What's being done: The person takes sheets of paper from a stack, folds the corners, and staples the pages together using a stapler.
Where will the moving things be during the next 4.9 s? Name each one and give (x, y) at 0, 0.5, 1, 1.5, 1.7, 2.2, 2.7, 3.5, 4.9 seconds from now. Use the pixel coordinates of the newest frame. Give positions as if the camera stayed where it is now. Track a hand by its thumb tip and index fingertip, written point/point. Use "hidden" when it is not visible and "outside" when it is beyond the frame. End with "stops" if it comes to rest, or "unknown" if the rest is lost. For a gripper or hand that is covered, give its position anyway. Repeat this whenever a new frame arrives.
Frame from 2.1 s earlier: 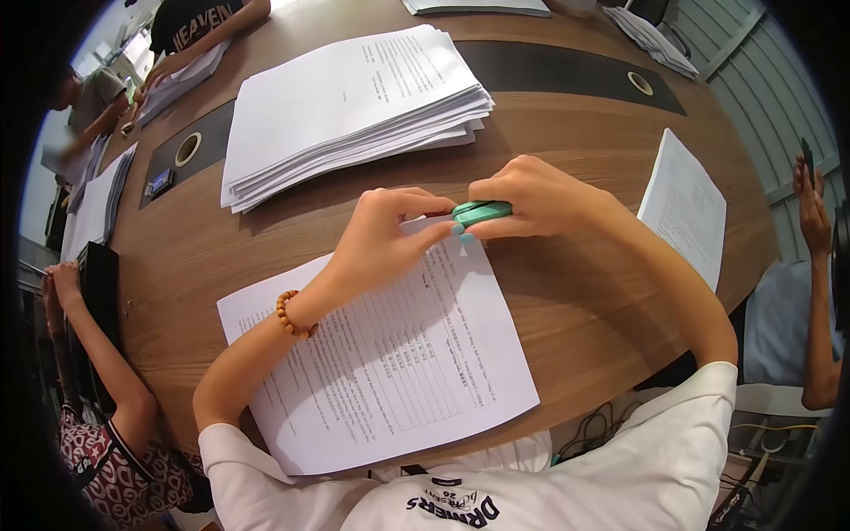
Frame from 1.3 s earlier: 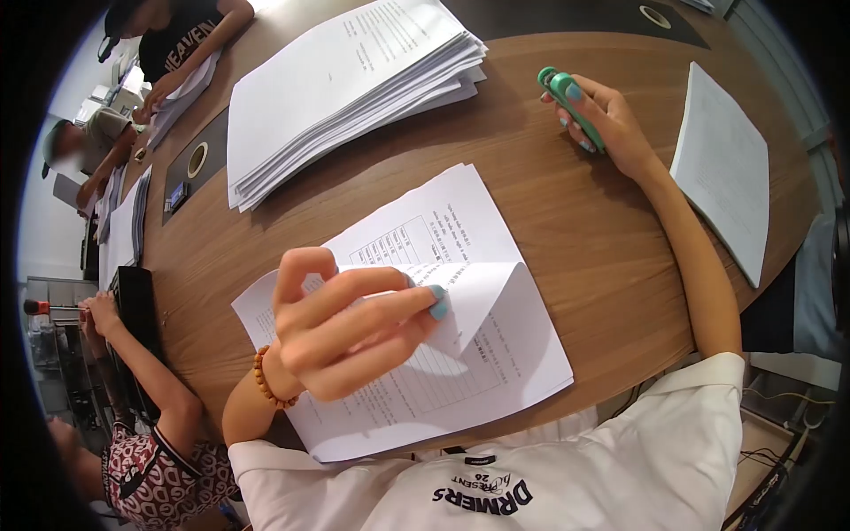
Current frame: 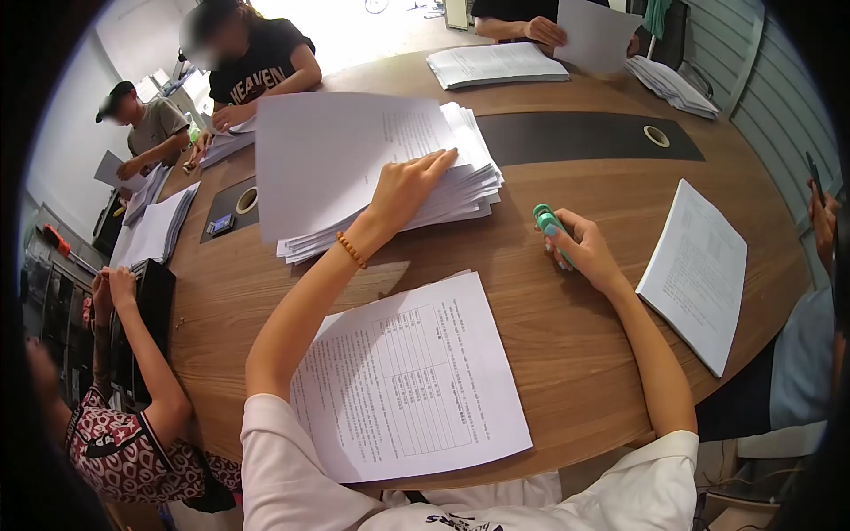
green stapler: (552, 234) (549, 234) (540, 250) (552, 247) stops
set of printed sheets: (348, 159) (382, 170) stops
left hand: (432, 170)/(451, 150) (453, 183)/(455, 157) (439, 301)/(451, 276) (435, 304)/(448, 275) (434, 303)/(448, 275) (438, 304)/(449, 276) (434, 309)/(449, 276) (428, 323)/(429, 316) (426, 325)/(436, 315)
right hand: (544, 227)/(540, 232) (528, 250)/(540, 221) (524, 254)/(532, 223) (488, 305)/(479, 282) (490, 304)/(482, 280) (487, 303)/(479, 278) (469, 335)/(477, 284) (472, 344)/(474, 283) (475, 345)/(474, 285)

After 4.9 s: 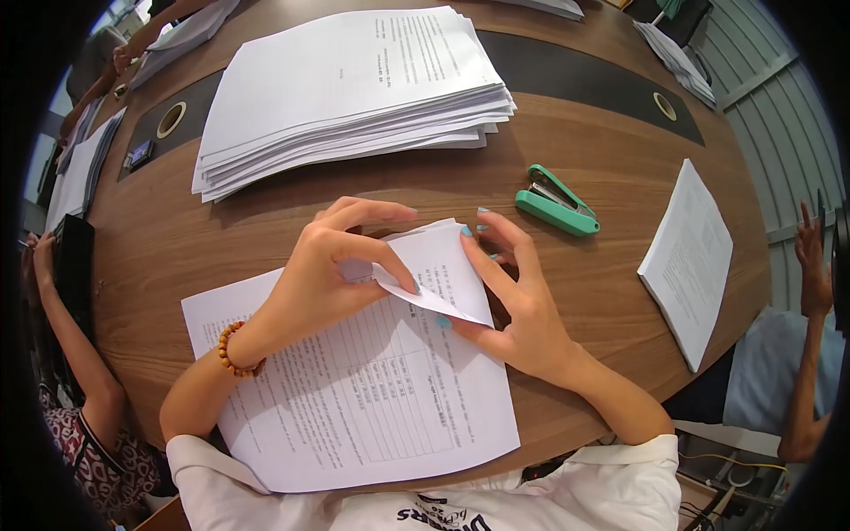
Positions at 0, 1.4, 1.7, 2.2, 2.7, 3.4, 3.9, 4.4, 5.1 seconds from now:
left hand: (393, 295)/(410, 285) (397, 300)/(410, 291) (394, 299)/(413, 292) (390, 293)/(413, 288) (389, 294)/(412, 302) (384, 296)/(402, 300) (387, 291)/(403, 289) (394, 285)/(411, 257) (399, 263)/(440, 223)
right hand: (455, 321)/(464, 243) (456, 323)/(462, 255) (457, 318)/(471, 244) (455, 316)/(473, 233) (460, 319)/(467, 244) (460, 315)/(470, 240) (465, 316)/(462, 258) (469, 309)/(473, 283) (476, 290)/(483, 228)

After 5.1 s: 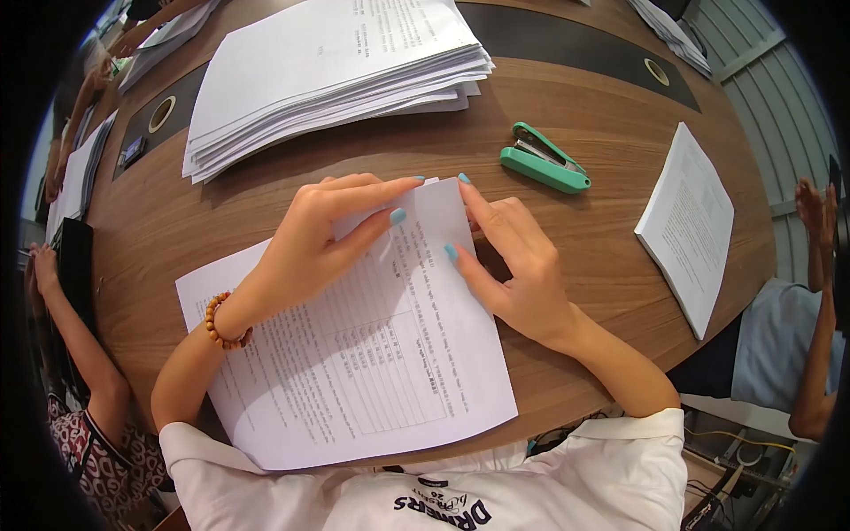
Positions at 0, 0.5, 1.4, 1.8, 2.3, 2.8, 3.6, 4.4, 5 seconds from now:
green stapler: (545, 161) (545, 161) (531, 158) (568, 132) (496, 181) (490, 192) (476, 189) (542, 174) (564, 167)
set of printed sheets: (361, 335) (354, 338) (347, 337) (334, 346) (333, 345) (331, 349) (331, 349) (331, 346) (227, 87)
left hand: (380, 223)/(419, 180) (389, 207)/(413, 183) (393, 205)/(411, 184) (392, 201)/(411, 183) (395, 204)/(413, 187) (398, 206)/(414, 192) (399, 209)/(416, 193) (379, 246)/(390, 197) (101, 104)/(110, 79)
right hand: (462, 249)/(463, 182) (452, 252)/(460, 178) (512, 172)/(546, 120) (549, 131)/(560, 117) (477, 227)/(475, 175) (471, 236)/(477, 187) (447, 227)/(477, 190) (528, 178)/(517, 171) (569, 150)/(535, 148)

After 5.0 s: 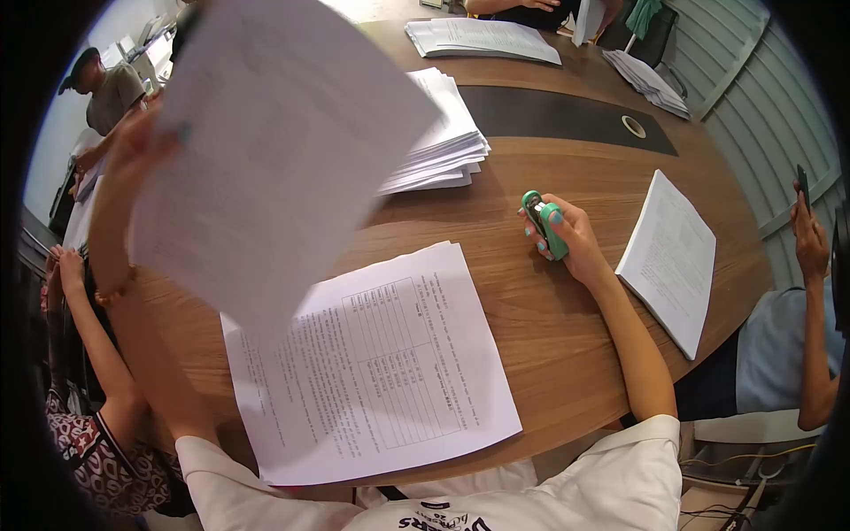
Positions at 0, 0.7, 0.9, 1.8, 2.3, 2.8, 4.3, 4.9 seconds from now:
set of printed sheets: (279, 153) (352, 118) (352, 123) stops
left hand: (173, 139)/(178, 118) (354, 146)/(376, 126) (362, 158)/(373, 133) (412, 285)/(427, 248) (420, 285)/(426, 252) (414, 284)/(420, 248) (406, 288)/(413, 280) (416, 285)/(415, 275)
right hand: (547, 210)/(524, 212) (541, 217)/(521, 218) (533, 225)/(518, 219) (459, 309)/(469, 247) (458, 308)/(462, 251) (459, 309)/(452, 257) (463, 308)/(459, 253) (461, 307)/(457, 249)

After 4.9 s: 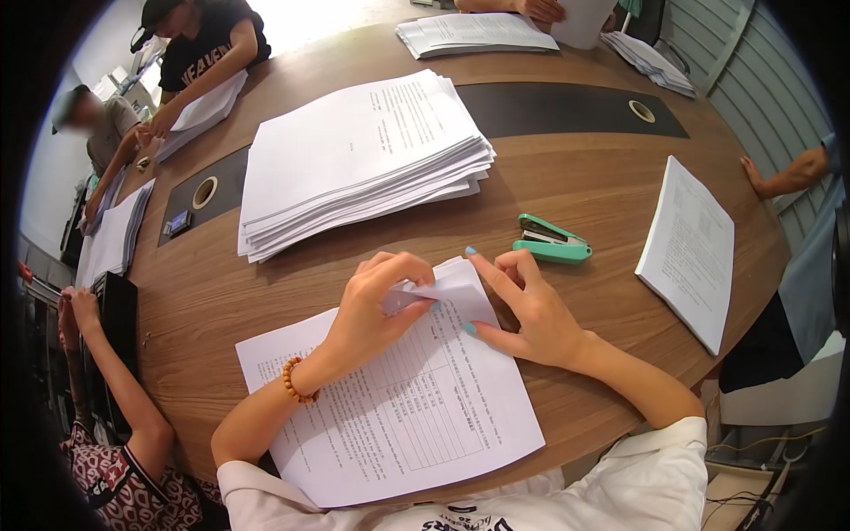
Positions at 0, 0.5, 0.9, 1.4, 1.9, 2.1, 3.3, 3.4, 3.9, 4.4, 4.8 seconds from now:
green stapler: (551, 242) (551, 242) (551, 242) (551, 242) (551, 242) (551, 242) (542, 240) (537, 242) (517, 288) (562, 220) (513, 262)
left hand: (429, 307)/(427, 299) (428, 311)/(438, 305) (428, 309)/(431, 296) (424, 313)/(433, 307) (422, 317)/(435, 310) (427, 311)/(439, 303) (420, 302)/(448, 256) (421, 294)/(446, 254) (422, 290)/(447, 254) (423, 288)/(447, 256) (427, 285)/(449, 260)
right hand: (476, 326)/(468, 267) (479, 328)/(471, 277) (479, 323)/(477, 270) (480, 325)/(473, 279) (481, 324)/(472, 281) (485, 326)/(471, 291) (527, 254)/(545, 215) (524, 254)/(540, 219) (536, 249)/(507, 279) (578, 175)/(536, 210) (503, 293)/(519, 258)

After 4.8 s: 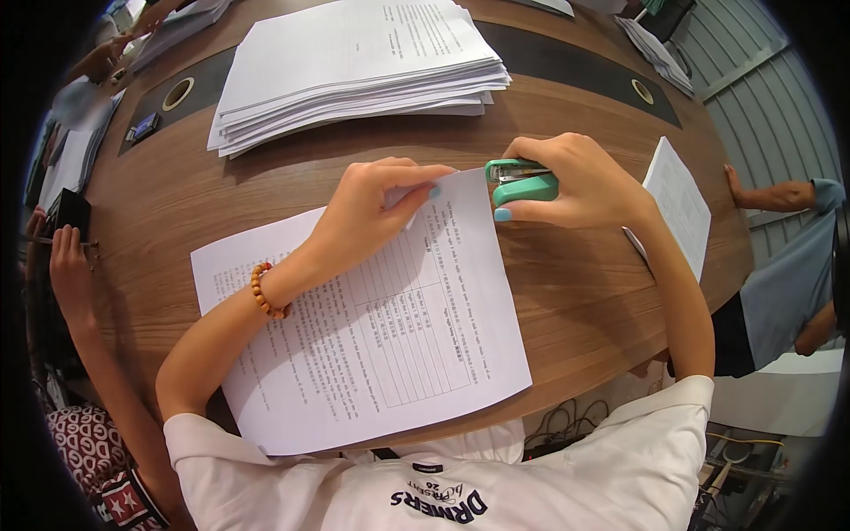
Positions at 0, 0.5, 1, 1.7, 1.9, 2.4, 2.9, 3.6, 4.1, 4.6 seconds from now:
green stapler: (522, 182) (503, 183) (500, 184) (574, 171) (581, 166) (580, 172) (562, 176) stops
set of printed sheets: (369, 316) (366, 314) (368, 314) (375, 305) (295, 63) (369, 6) (367, 40) stops
left hand: (426, 192)/(454, 168) (425, 195)/(452, 173) (427, 198)/(458, 179) (302, 270)/(328, 232) (185, 48)/(184, 33) (348, 47)/(373, 34) (384, 78)/(382, 46) (431, 219)/(444, 177) stops
right hand: (507, 212)/(525, 181) (483, 211)/(521, 185) (483, 208)/(509, 187) (575, 150)/(551, 169) (593, 145)/(559, 159) (582, 155)/(556, 165) (534, 187)/(554, 156) (502, 218)/(507, 187) (485, 229)/(483, 191) (477, 237)/(479, 184)

